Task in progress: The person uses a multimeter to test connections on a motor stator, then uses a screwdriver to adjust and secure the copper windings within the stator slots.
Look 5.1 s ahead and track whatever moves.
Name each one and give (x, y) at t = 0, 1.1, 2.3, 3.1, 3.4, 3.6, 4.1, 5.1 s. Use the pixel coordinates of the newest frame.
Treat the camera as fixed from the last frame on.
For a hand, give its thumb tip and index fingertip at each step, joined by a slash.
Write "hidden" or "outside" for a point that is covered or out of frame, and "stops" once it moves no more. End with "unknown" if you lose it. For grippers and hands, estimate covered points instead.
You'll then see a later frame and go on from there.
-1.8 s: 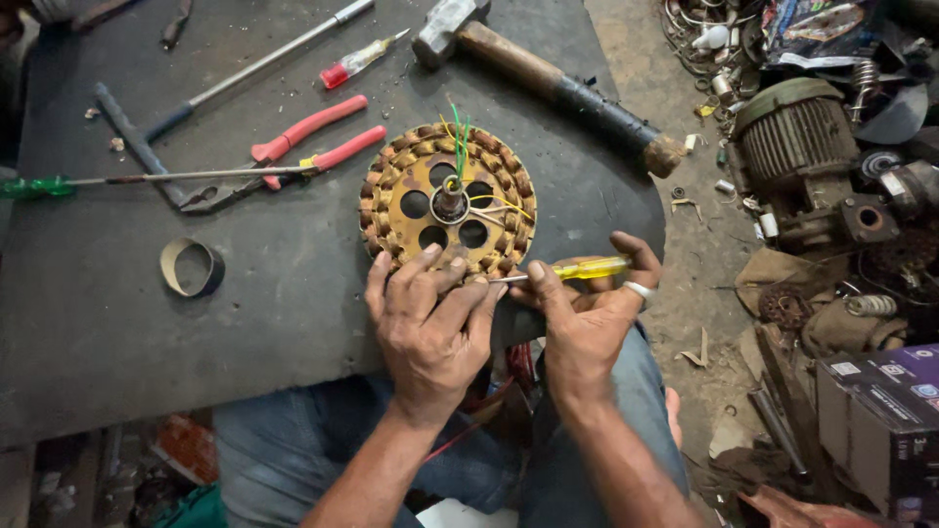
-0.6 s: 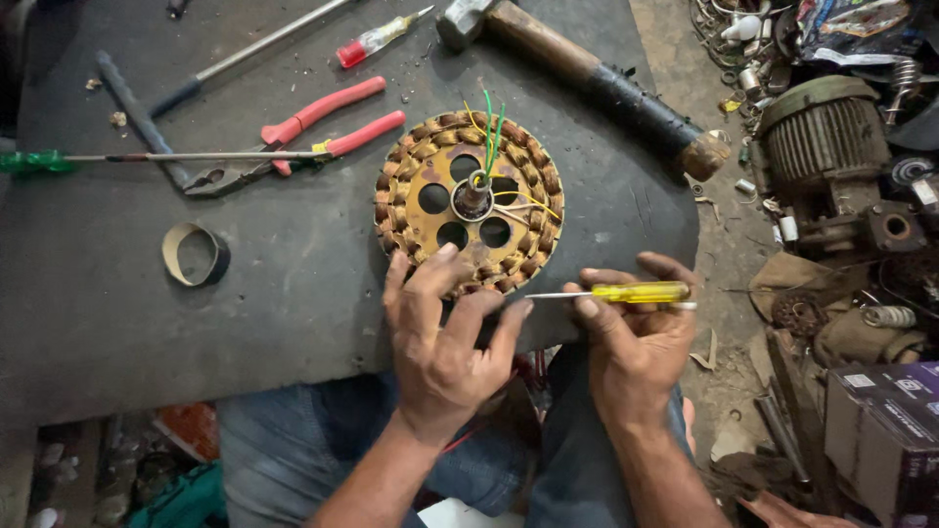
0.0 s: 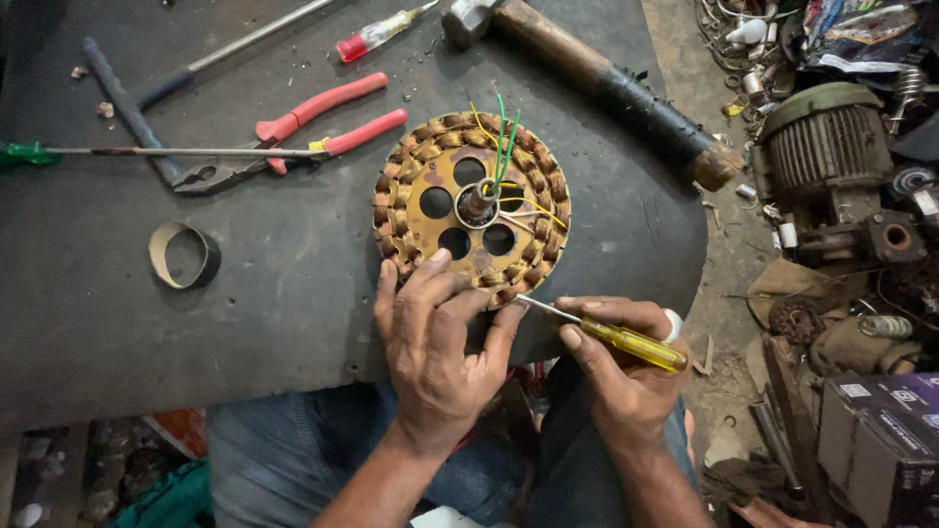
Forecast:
yellow-handled screwdriver: (609, 334) (606, 329) (607, 328) (605, 328) (605, 332) (631, 313) (595, 238) (592, 234)
right hand: (573, 332)/(594, 311) (566, 324)/(593, 305) (572, 328)/(589, 308) (565, 330)/(586, 309) (565, 324)/(584, 306) (594, 307)/(609, 288) (557, 259)/(679, 167) (553, 255)/(655, 168)

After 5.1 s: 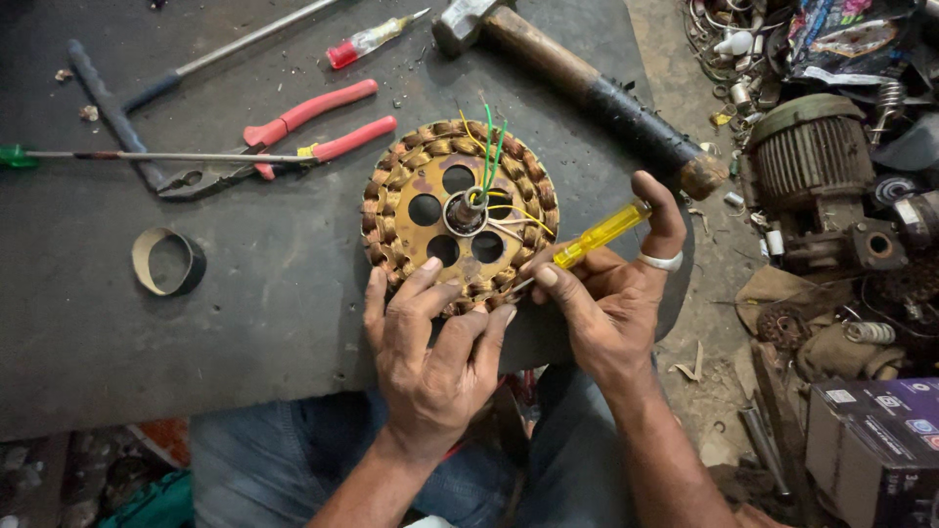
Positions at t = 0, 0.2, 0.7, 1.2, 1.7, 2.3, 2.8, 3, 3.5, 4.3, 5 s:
yellow-handled screwdriver: (582, 245) (580, 246) (576, 241) (577, 240) (571, 238) (576, 239) (571, 239) (578, 239) (574, 237) (600, 325) (596, 333)
right hand: (544, 265)/(645, 179) (541, 267)/(637, 182) (538, 265)/(625, 171) (539, 265)/(630, 172) (538, 267)/(618, 168) (541, 267)/(630, 172) (541, 267)/(621, 169) (545, 261)/(635, 169) (538, 265)/(625, 168) (558, 327)/(578, 311) (554, 338)/(573, 325)

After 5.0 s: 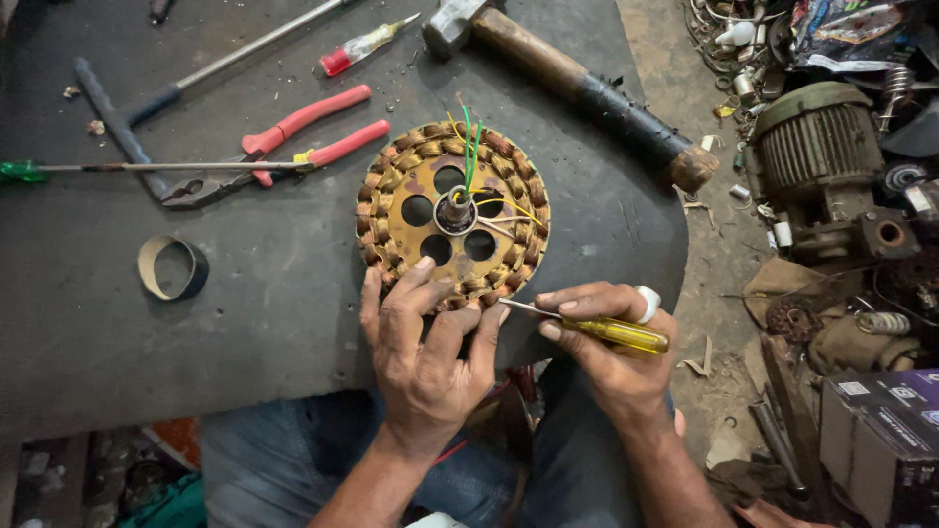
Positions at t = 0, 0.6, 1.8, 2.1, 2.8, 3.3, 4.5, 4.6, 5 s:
yellow-handled screwdriver: (590, 324) (584, 324) (593, 261) (572, 240) (561, 232) (561, 226) (554, 226) stops
right hand: (549, 331)/(566, 317) (547, 329)/(561, 314) (553, 274)/(669, 195) (537, 265)/(643, 177) (529, 257)/(610, 162) (530, 253)/(605, 157) (526, 252)/(603, 153) (526, 254)/(599, 157) (522, 260)/(588, 157)

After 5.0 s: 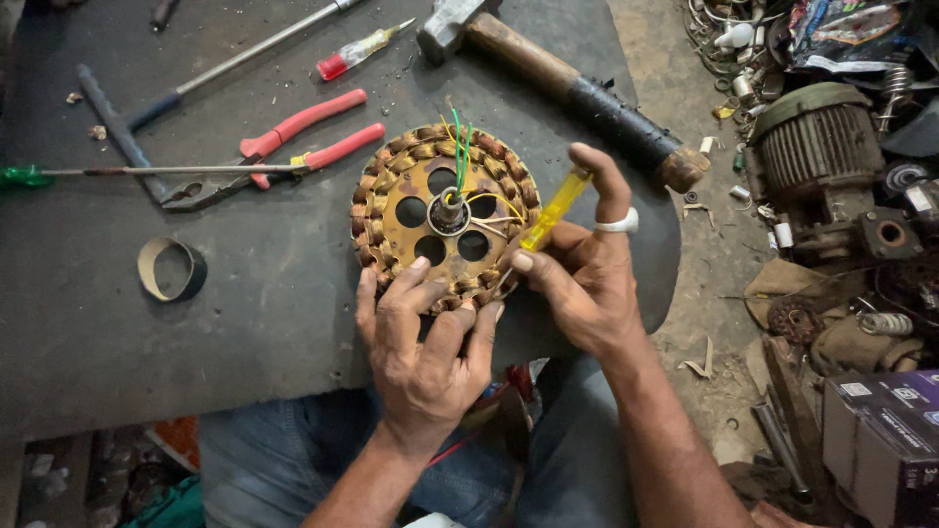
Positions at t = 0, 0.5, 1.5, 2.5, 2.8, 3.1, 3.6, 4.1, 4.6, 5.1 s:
yellow-handled screwdriver: (544, 223) (555, 227) (595, 249) (582, 341) (589, 332) (585, 337) (591, 329) (598, 327) stops
right hand: (519, 258)/(584, 156) (526, 255)/(602, 160) (562, 263)/(633, 195) (541, 339)/(555, 325) (552, 332)/(570, 318) (544, 333)/(561, 321) (563, 332)/(573, 309) (561, 329)/(580, 309) stops

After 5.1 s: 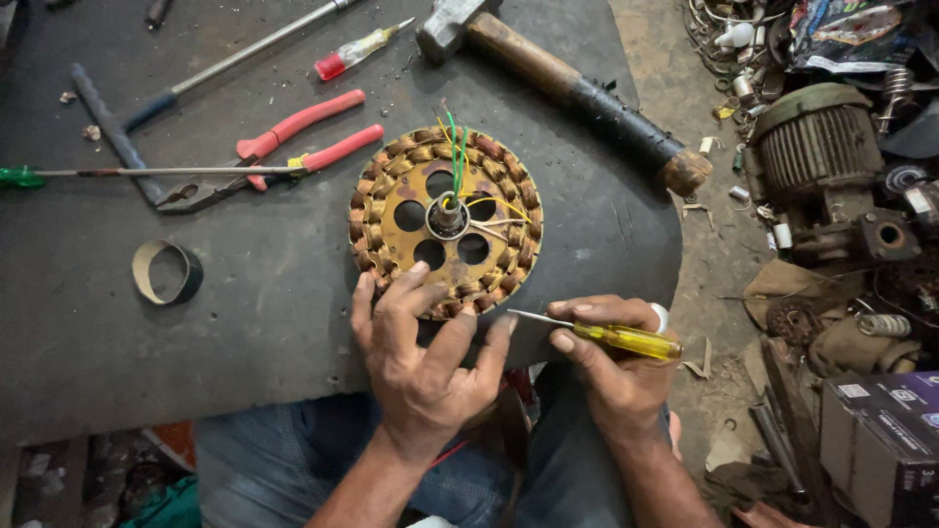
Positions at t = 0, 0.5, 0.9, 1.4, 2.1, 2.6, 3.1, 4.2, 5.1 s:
yellow-handled screwdriver: (600, 333) (577, 350) (573, 348) (573, 345) (575, 342) (561, 341) (592, 267) (545, 227) (547, 227)
left hand: (506, 324)/(471, 323) (492, 314)/(473, 316) stops
right hand: (564, 338)/(583, 317) (535, 346)/(550, 327) (531, 342)/(546, 327) (535, 339)/(544, 324) (537, 340)/(544, 322) (527, 337)/(531, 320) (552, 276)/(631, 199) (516, 258)/(585, 156) (516, 258)/(591, 156)

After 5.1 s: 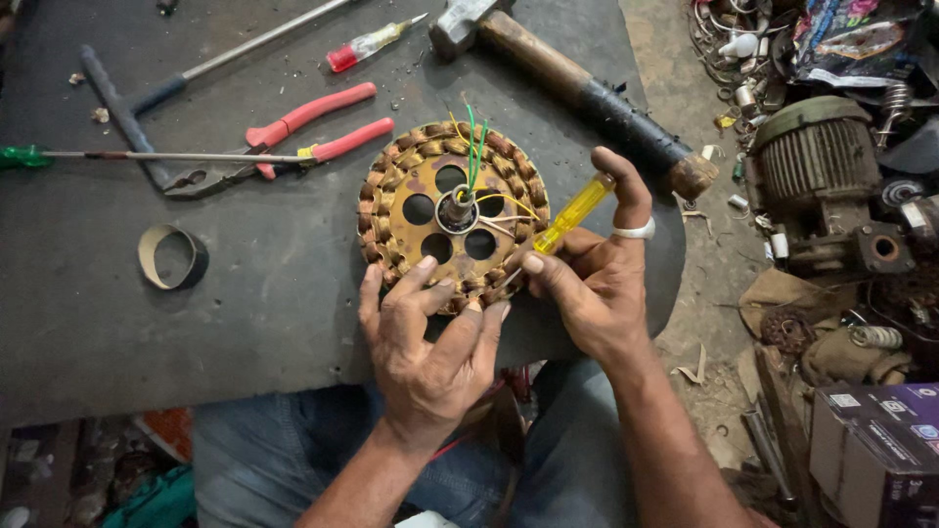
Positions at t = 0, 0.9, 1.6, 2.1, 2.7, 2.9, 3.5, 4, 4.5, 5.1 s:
yellow-handled screwdriver: (560, 226) (585, 247) (591, 331) (588, 328) (585, 327) (583, 326) (585, 325) (584, 325) (589, 332) (582, 346)
left hand: (501, 313)/(478, 313) (502, 312)/(481, 313) (505, 312)/(484, 313) (504, 313)/(483, 314) (503, 314)/(482, 316) (502, 313)/(481, 315) (503, 312)/(483, 317) (503, 311)/(481, 315) (495, 316)/(508, 296) (496, 314)/(503, 294)
right hand: (529, 256)/(607, 158) (556, 266)/(653, 180) (556, 335)/(578, 320) (553, 335)/(575, 317) (551, 333)/(573, 319) (552, 333)/(570, 320) (554, 334)/(575, 316) (552, 333)/(573, 316) (555, 332)/(568, 317) (551, 340)/(561, 326)

